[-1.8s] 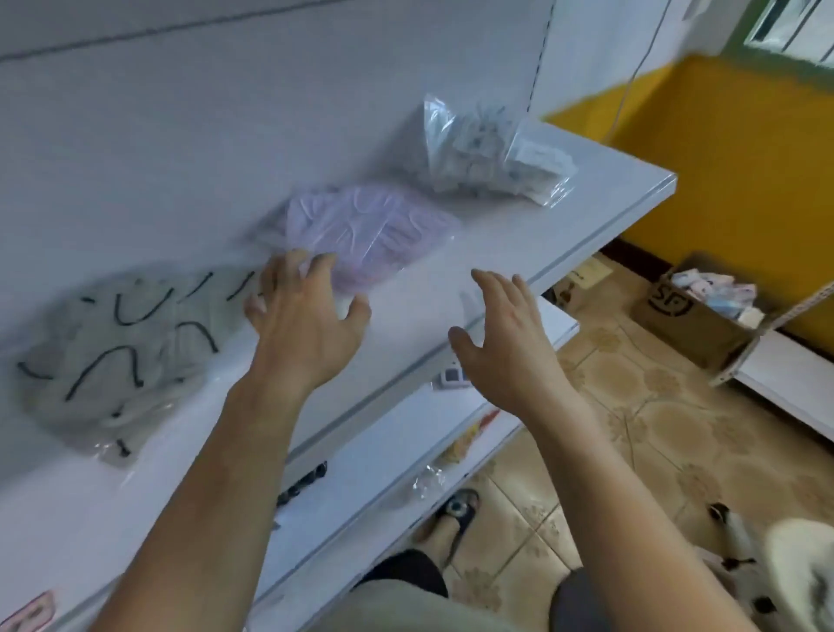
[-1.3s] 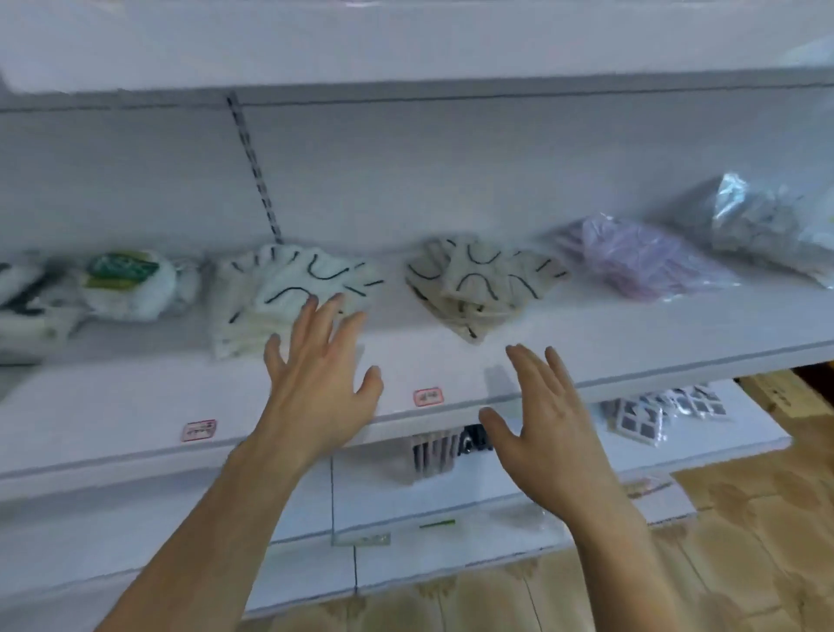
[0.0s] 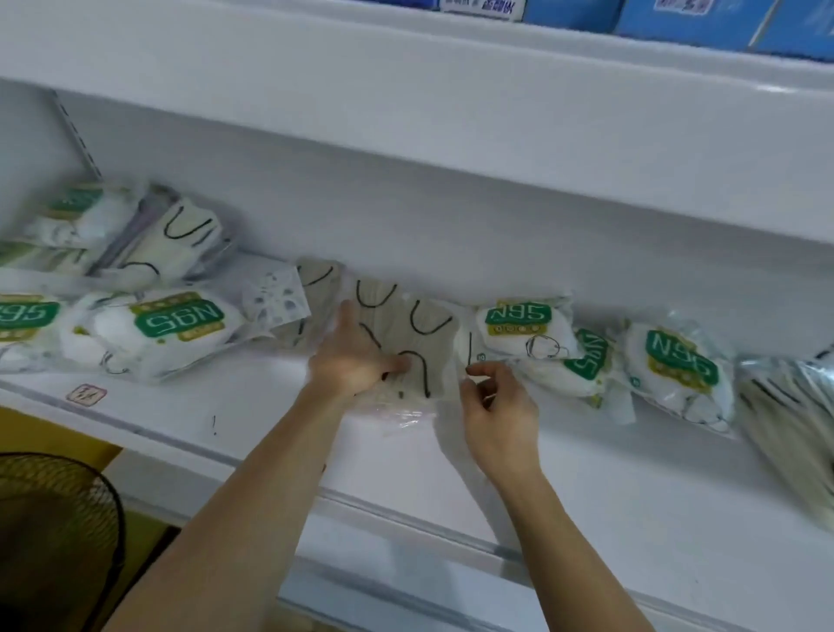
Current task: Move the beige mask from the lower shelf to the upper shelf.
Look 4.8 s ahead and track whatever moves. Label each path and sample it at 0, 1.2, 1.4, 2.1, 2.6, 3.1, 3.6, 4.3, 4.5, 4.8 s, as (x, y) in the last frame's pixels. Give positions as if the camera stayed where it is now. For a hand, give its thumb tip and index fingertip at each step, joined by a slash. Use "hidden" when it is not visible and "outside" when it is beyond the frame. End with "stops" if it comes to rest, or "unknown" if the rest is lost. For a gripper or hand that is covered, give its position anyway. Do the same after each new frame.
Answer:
bunch of beige masks: (401, 347) (304, 345) (320, 371) (557, 462) outside outside outside stops
left hand: (417, 365)/(364, 324) (268, 341)/(270, 310) (279, 359)/(280, 321) (571, 492)/(553, 452) outside outside outside (826, 631)/(753, 554) (590, 611)/(526, 539) (394, 521)/(353, 469)
right hand: (469, 383)/(468, 375) (362, 372)/(394, 346) (395, 354)/(410, 329) (628, 506)/(672, 502) outside outside outside outside (673, 580)/(646, 501) (460, 491)/(453, 429)

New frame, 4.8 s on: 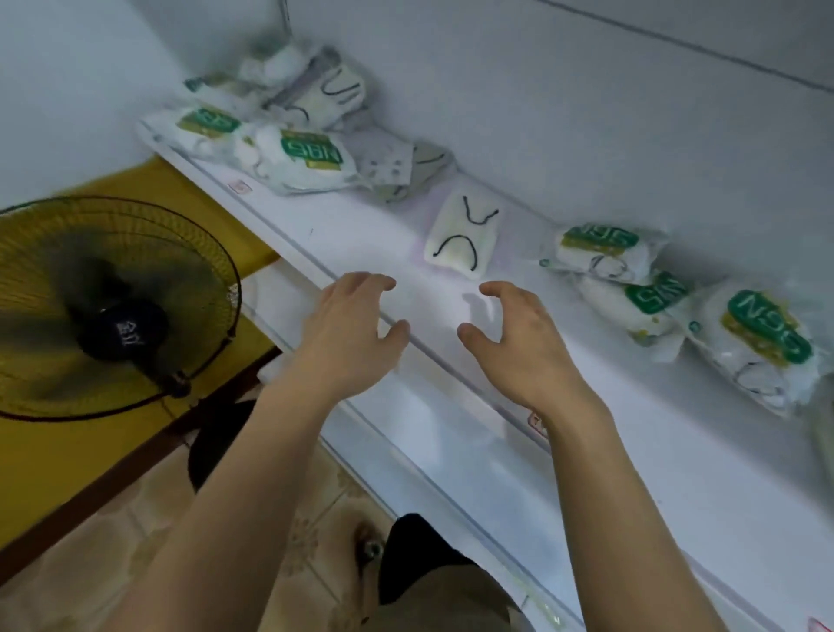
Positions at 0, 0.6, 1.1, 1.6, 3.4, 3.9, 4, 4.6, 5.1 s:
white mask with black loops: (464, 232) (461, 214) (485, 230) (603, 321) hidden outside stops
purple masks: hidden (413, 164) (421, 180) (518, 232) outside hidden hidden hidden hidden
left hand: (406, 319)/(392, 278) (426, 202)/(420, 213) (441, 216)/(454, 209) (519, 304)/(548, 294) outside unknown
right hand: (466, 321)/(482, 282) (445, 245)/(470, 206) (447, 258)/(481, 234) (554, 364)/(577, 354) outside unknown

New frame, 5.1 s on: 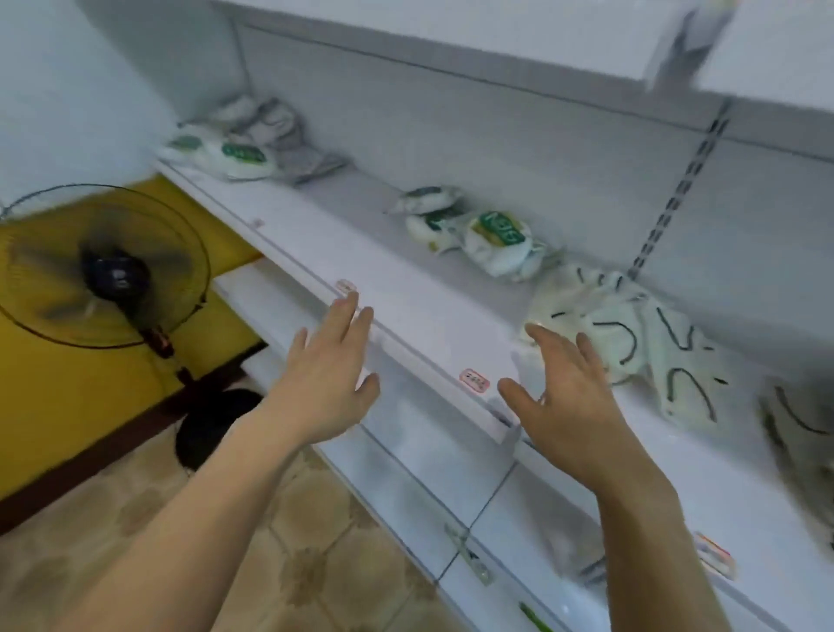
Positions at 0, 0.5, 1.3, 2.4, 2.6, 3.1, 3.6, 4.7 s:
stack of white masks with black loops: (276, 125) (276, 125) (276, 125) (306, 156) (315, 159) (334, 146) (366, 165) (376, 226)
N95 mask pack: hidden (233, 108) (233, 108) (271, 125) (281, 126) (274, 126) stops
N95 mask pack: (242, 158) (242, 158) (242, 158) (242, 158) (242, 158) (242, 158) (282, 211) (265, 185)
left hand: (379, 366)/(364, 299) (204, 263)/(195, 223) (221, 134)/(228, 123) (271, 142)/(270, 127) (280, 146)/(280, 129) (264, 129)/(273, 126) (278, 194)/(295, 192) (340, 198)/(344, 195)
right hand: (504, 374)/(531, 318) (267, 256)/(283, 226) (293, 155)/(330, 155) (294, 147)/(326, 142) (303, 151)/(336, 146) (320, 148)/(339, 142) (362, 157)/(382, 150) (381, 213)/(390, 204)

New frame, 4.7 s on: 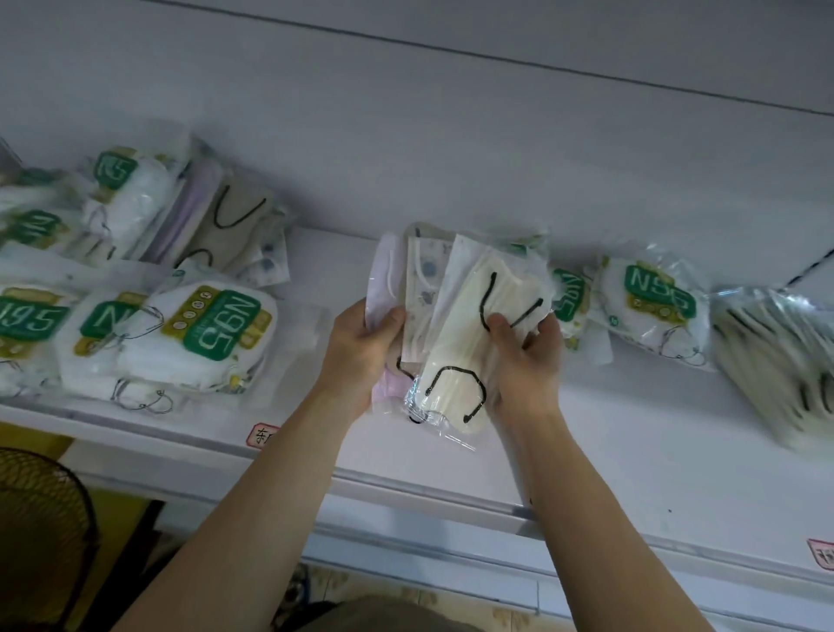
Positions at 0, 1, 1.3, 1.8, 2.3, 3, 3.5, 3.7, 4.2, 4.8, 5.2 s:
stack of white masks with black loops: (480, 341) (503, 356) (488, 345) (259, 247) (21, 187) (100, 255) (251, 215) (229, 197) outside (292, 218) (351, 274)
N95 mask pack: (124, 192) (124, 192) (124, 192) (124, 192) (107, 177) (80, 153) (568, 228) (559, 267) stops
N95 mask pack: (202, 336) (202, 336) (202, 336) (202, 336) (202, 336) (202, 336) (202, 336) (202, 336) (125, 317) (630, 223) (609, 270)
bunch of patterned and purple masks: (410, 306) (410, 284) (379, 294) (367, 294) (351, 293) stops
left hand: (398, 316)/(409, 312) (409, 287)/(391, 274) (387, 256)/(340, 237) (306, 296)/(319, 286) (104, 238)/(111, 217) (162, 268)/(171, 247) (314, 252)/(312, 251) (310, 241)/(311, 235) outside (316, 257)/(306, 228) (358, 301)/(338, 271)
right hand: (490, 322)/(502, 304) (519, 323)/(520, 313) (511, 316)/(511, 309) (347, 239)/(336, 223) (204, 199)/(196, 187) (68, 188)/(64, 130) (513, 257)/(561, 228) (507, 248)/(528, 239) (59, 364)/(85, 274) (606, 243)/(644, 222) (583, 255)/(588, 235)

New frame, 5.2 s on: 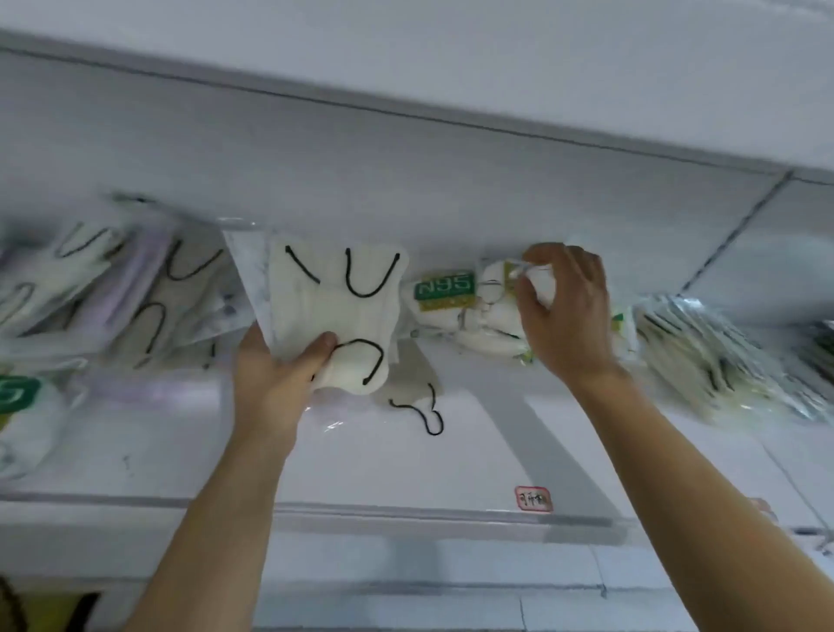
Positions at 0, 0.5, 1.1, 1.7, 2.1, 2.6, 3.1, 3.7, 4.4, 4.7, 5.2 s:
stack of white masks with black loops: (336, 313) outside outside (480, 287) (581, 364) (437, 350) (237, 318) (211, 298) outside outside outside
pair of N95 mask packs: outside outside outside (550, 351) (604, 401) (606, 390) (606, 390) (606, 390) hidden hidden hidden
left hand: (332, 338)/(308, 312) outside outside (454, 308)/(458, 308) (554, 381)/(551, 385) (404, 374)/(405, 367) (130, 340)/(149, 329) (176, 321)/(187, 319) outside outside outside
right hand: (528, 279)/(530, 262) outside outside (510, 378)/(555, 311) (624, 394)/(617, 379) (445, 331)/(472, 299) (259, 300)/(257, 290) (222, 292)/(225, 276) (64, 238)/(48, 267) outside (152, 249)/(118, 242)

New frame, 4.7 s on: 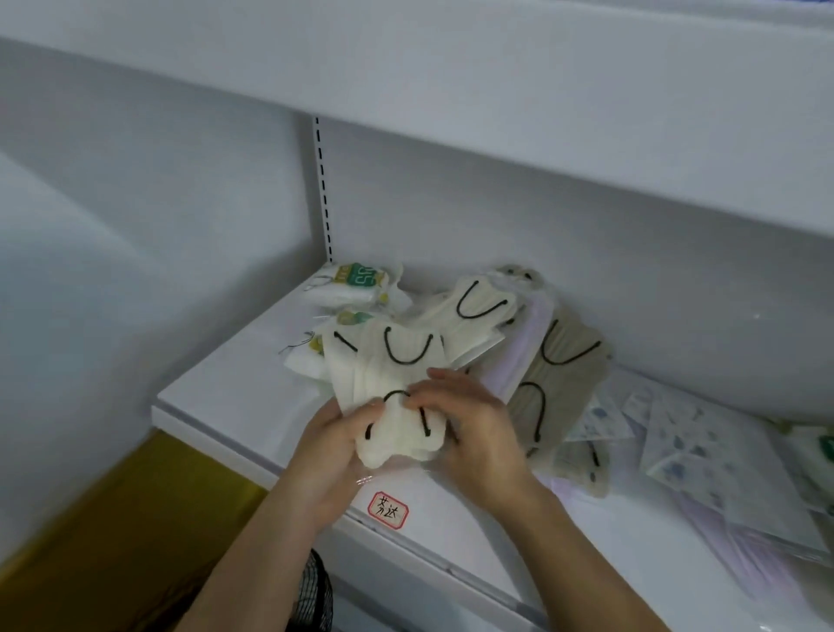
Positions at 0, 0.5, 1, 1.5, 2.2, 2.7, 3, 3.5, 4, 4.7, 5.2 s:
stack of white masks with black loops: (395, 384) (365, 361) (355, 351) (440, 362) (341, 375) (365, 378) (360, 372) (416, 362) (361, 365) (327, 371) (322, 378)
patterned mask packet: hidden (472, 340) (501, 342) (522, 373) (506, 386) (609, 437) stops
white mask with black loops: hidden hidden hidden hidden (476, 324) (475, 355) (455, 315) (452, 372) (384, 369) (358, 375) (352, 386)
cream mask packet: hidden hidden hidden hidden (434, 317) (434, 317) (436, 319) (441, 323) (445, 327) (461, 383) (472, 359)
left hand: (383, 396)/(396, 382) (371, 399)/(370, 370) (365, 391)/(361, 358) (428, 383)/(457, 376) (363, 405)/(354, 367) (381, 407)/(378, 368) (375, 408)/(372, 370) (421, 379)/(417, 357) (370, 392)/(345, 353) (351, 402)/(322, 367) (346, 415)/(319, 370)
right hand: (416, 419)/(409, 399) (539, 326)/(515, 315) (565, 381)/(562, 350) (434, 444)/(439, 391) (497, 383)/(493, 363) (501, 345)/(461, 304) (486, 290)/(478, 283) (444, 380)/(455, 374) (429, 360)/(454, 302) (486, 402)/(466, 376) (507, 366)/(492, 363)

